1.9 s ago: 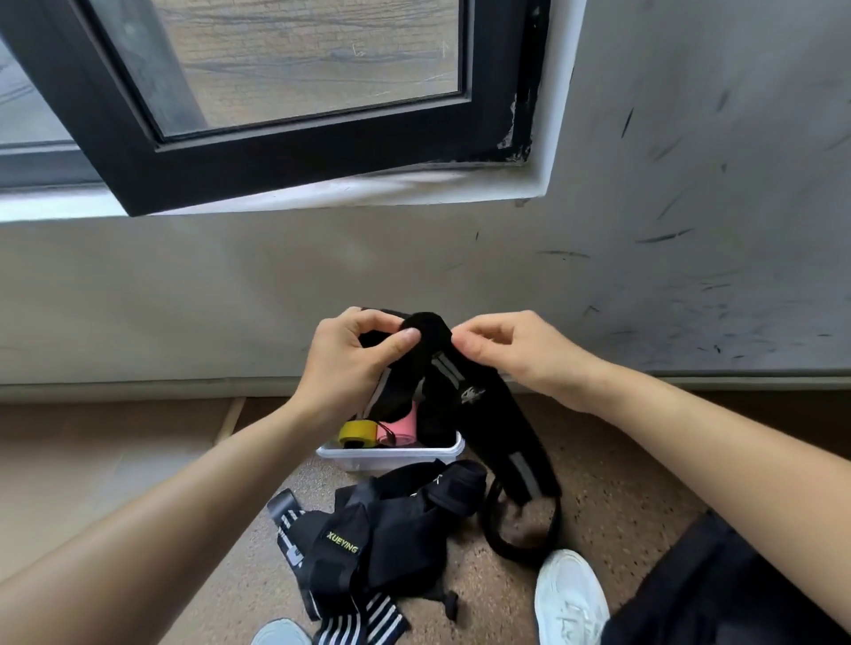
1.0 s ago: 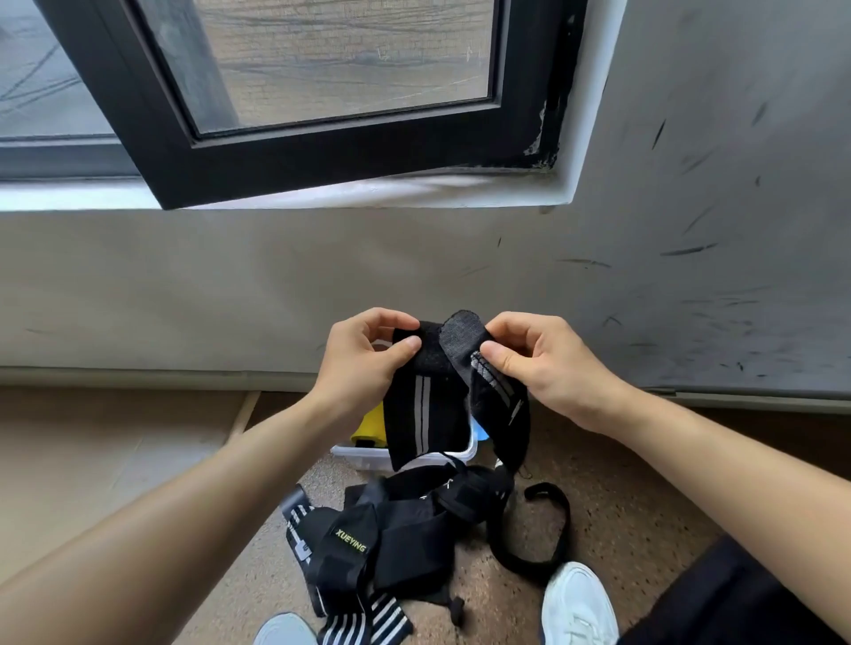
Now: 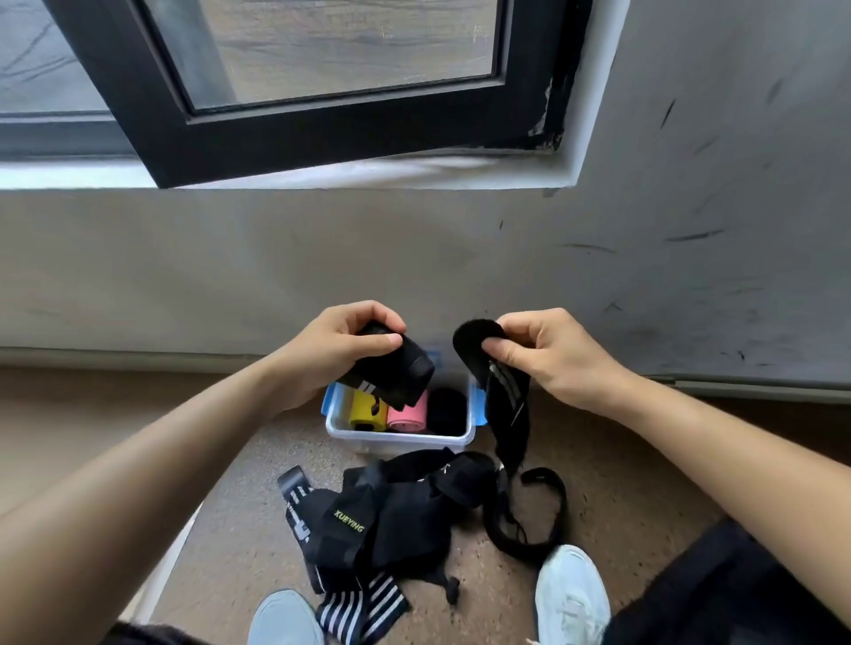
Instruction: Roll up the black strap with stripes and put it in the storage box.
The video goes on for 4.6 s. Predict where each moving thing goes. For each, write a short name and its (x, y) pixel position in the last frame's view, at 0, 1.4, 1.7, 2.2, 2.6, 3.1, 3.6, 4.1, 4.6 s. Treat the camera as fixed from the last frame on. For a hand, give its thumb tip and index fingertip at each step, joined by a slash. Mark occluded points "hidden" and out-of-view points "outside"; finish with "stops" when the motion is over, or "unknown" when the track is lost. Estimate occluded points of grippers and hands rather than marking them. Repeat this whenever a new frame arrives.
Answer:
black strap with two gray stripes: (489, 366) (450, 369) (447, 368) (462, 375) (468, 370) (463, 369) (463, 376) (463, 382) (496, 395)
left hand: (402, 343)/(404, 335) (414, 323)/(415, 320) (406, 320)/(402, 302) (441, 333)/(430, 316) (441, 337)/(431, 321) (449, 344)/(433, 343) (451, 347)/(436, 357) (441, 342)/(417, 385) (455, 382)/(476, 337)
right hand: (486, 344)/(481, 353) (478, 321)/(446, 322) (487, 297)/(471, 313) (473, 311)/(470, 317) (467, 313)/(474, 320) (459, 334)/(467, 319) (458, 331)/(469, 339) (458, 341)/(471, 340) (477, 374)/(470, 349)

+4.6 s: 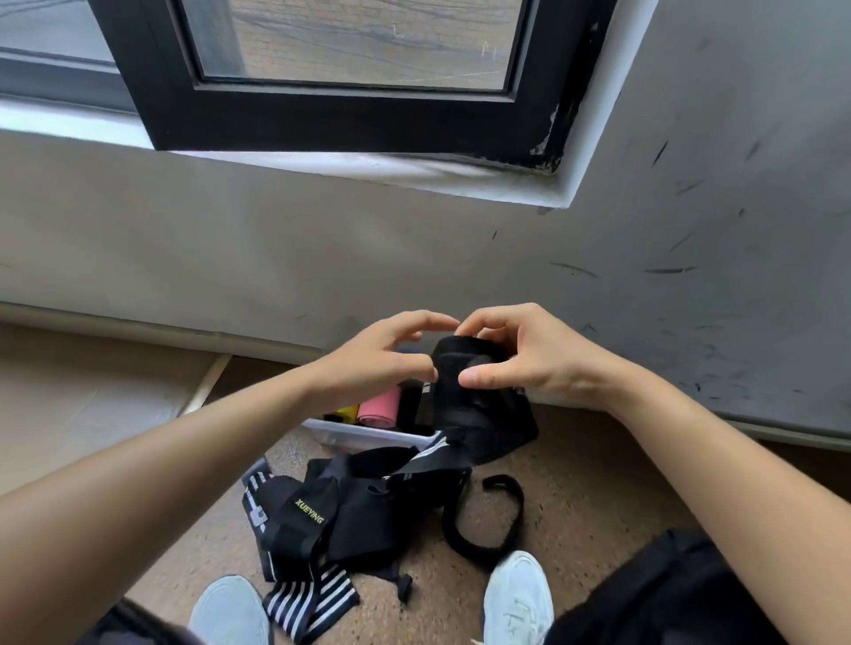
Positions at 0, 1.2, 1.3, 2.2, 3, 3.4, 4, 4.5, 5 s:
black strap with two gray stripes: (476, 396) (431, 384) (420, 401) (451, 378) (450, 364) (442, 362) (447, 363) (448, 355) (462, 354)
left hand: (438, 379)/(462, 339) (412, 323)/(402, 336) (422, 318)/(411, 331) (437, 329)/(440, 302) (428, 313)/(434, 316) (428, 319)/(426, 310) (443, 335)/(447, 303) (436, 320)/(445, 303) (451, 289)/(464, 309)
right hand: (459, 374)/(455, 349) (493, 354)/(494, 338) (457, 355)/(455, 335) (465, 323)/(452, 317) (471, 316)/(463, 297) (463, 316)/(461, 284) (467, 319)/(455, 307) (466, 306)/(450, 315) (470, 316)/(470, 295)

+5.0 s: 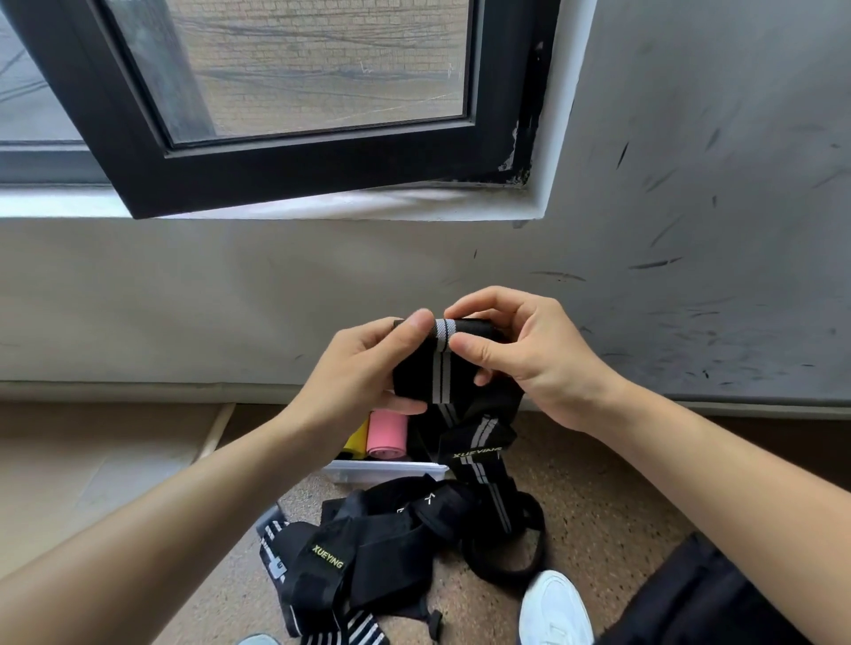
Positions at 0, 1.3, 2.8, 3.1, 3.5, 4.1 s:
left hand: (427, 321)/(446, 337) (417, 342)/(425, 319) (434, 355)/(426, 309) (433, 331)/(436, 337) (427, 351)/(415, 329) (425, 342)/(425, 337)
right hand: (452, 344)/(450, 323) (458, 323)/(456, 298) (451, 329)/(439, 328) (448, 358)/(437, 325) (455, 312)/(436, 314) (450, 357)/(441, 326)

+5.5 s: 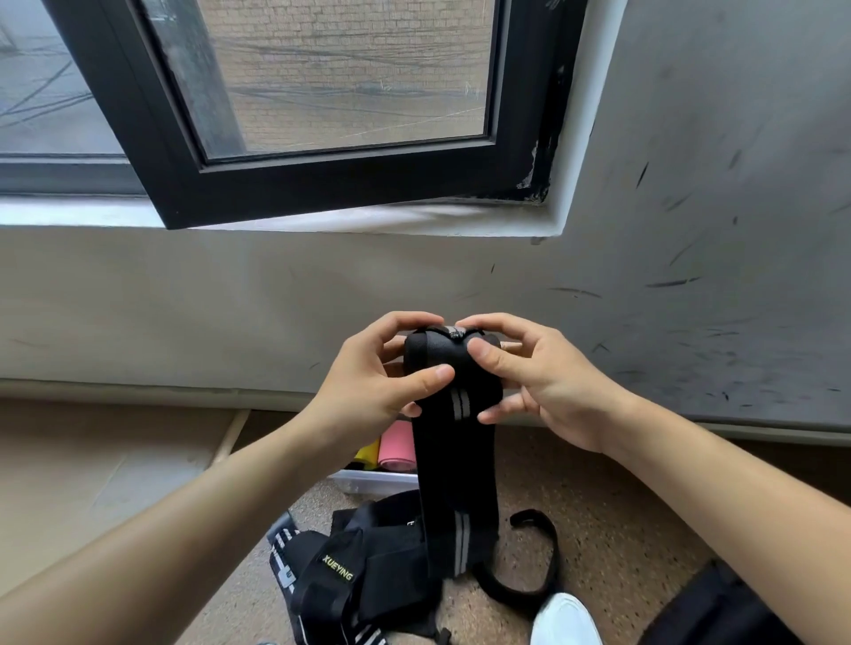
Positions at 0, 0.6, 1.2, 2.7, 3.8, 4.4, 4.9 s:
black strap with two gray stripes: (455, 399) (452, 388) (457, 381) (447, 382) (449, 375) (458, 356) (454, 348)
left hand: (453, 377)/(444, 330) (450, 347)/(458, 348) (457, 385)/(450, 333) (449, 357)/(455, 355) (449, 340)/(453, 349) (458, 376)/(446, 316) (446, 324)/(450, 339)
right hand: (472, 345)/(456, 332) (467, 384)/(463, 337) (468, 349)/(453, 351) (469, 403)/(459, 337) (470, 386)/(464, 327) (481, 316)/(458, 332) (472, 358)/(472, 301)

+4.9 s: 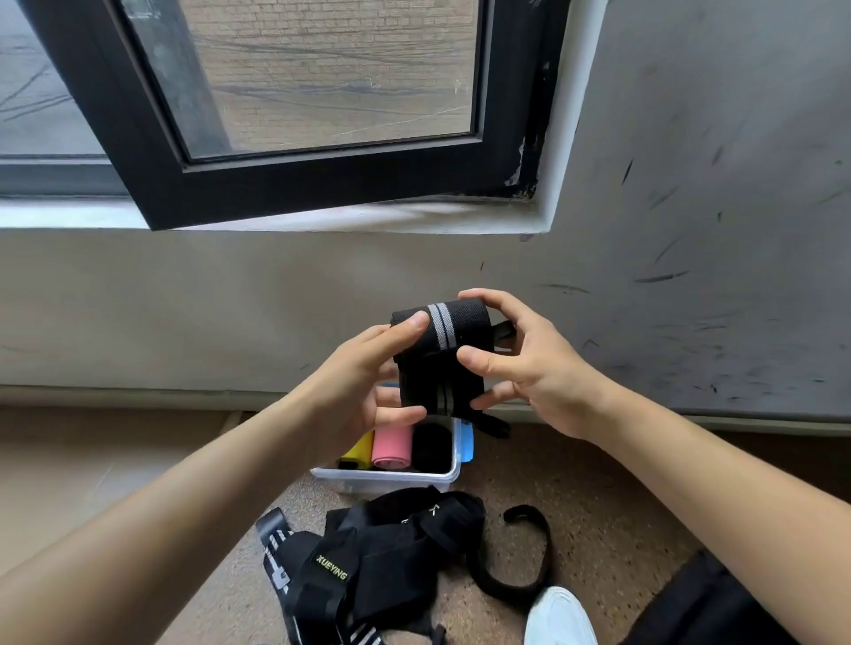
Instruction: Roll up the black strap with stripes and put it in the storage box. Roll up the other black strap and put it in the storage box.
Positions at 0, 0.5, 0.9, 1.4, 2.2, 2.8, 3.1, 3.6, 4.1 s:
black strap with two gray stripes: (441, 346) (433, 357) (429, 385) (382, 407) (362, 439) (358, 459) stops
left hand: (433, 322)/(439, 337) (426, 364)/(415, 328) (426, 405)/(416, 355) (381, 423)/(382, 393) (351, 448)/(340, 420) (346, 469)/(317, 432) (346, 468)/(317, 432) (345, 467)/(318, 433) (346, 470)/(325, 443)
right hand: (460, 356)/(459, 299) (462, 335)/(436, 342) (438, 388)/(429, 376) (394, 425)/(392, 392) (367, 445)/(361, 423) (361, 465)/(356, 445) (368, 465)/(346, 454) (361, 476)/(340, 462) (387, 446)/(387, 443)

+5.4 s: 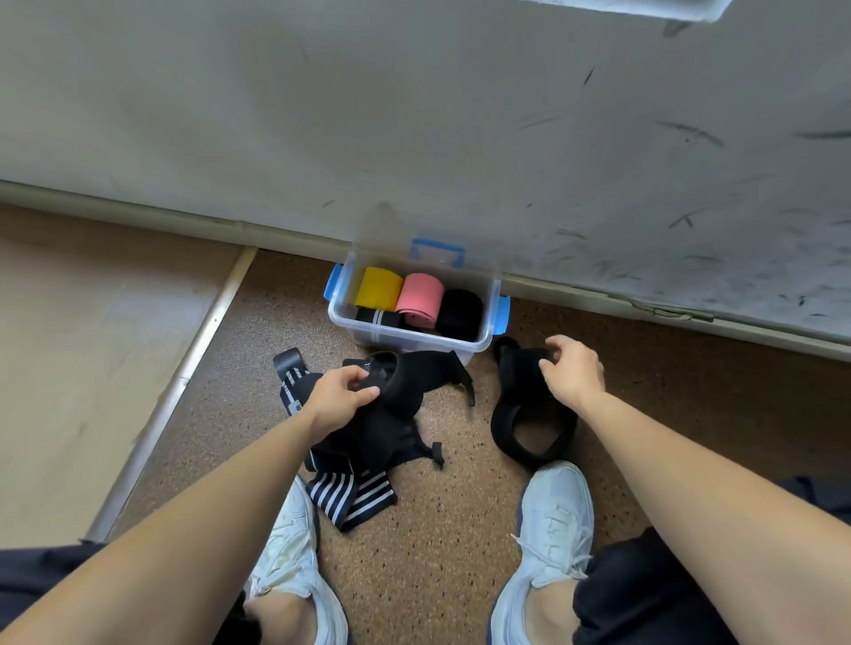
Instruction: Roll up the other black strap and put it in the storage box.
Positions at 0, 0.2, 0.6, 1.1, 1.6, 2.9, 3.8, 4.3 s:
black padded band with thin curled strap: (527, 375) (535, 346) stops
wide black wrap with white label: (390, 432) (395, 418) (425, 411) (458, 446) (453, 470) (471, 458) (471, 461) (469, 436)
black strap with yellow XUEYING lettering: (339, 442) (339, 442) (341, 436) (344, 428) (361, 409) (382, 406) (391, 413) (394, 383)
left hand: (377, 392)/(376, 391) (387, 386)/(384, 377) (408, 391)/(394, 387) (352, 392)/(350, 392) (361, 401)/(349, 385) (392, 472)/(406, 441) (373, 411)/(375, 401) (380, 365)/(369, 337)
right hand: (545, 363)/(550, 340) (472, 386)/(478, 376) (449, 397)/(447, 369) (509, 448)/(492, 437) (432, 431)/(432, 417) (431, 388)/(427, 388) (439, 399)/(436, 395) (448, 374)/(453, 380)

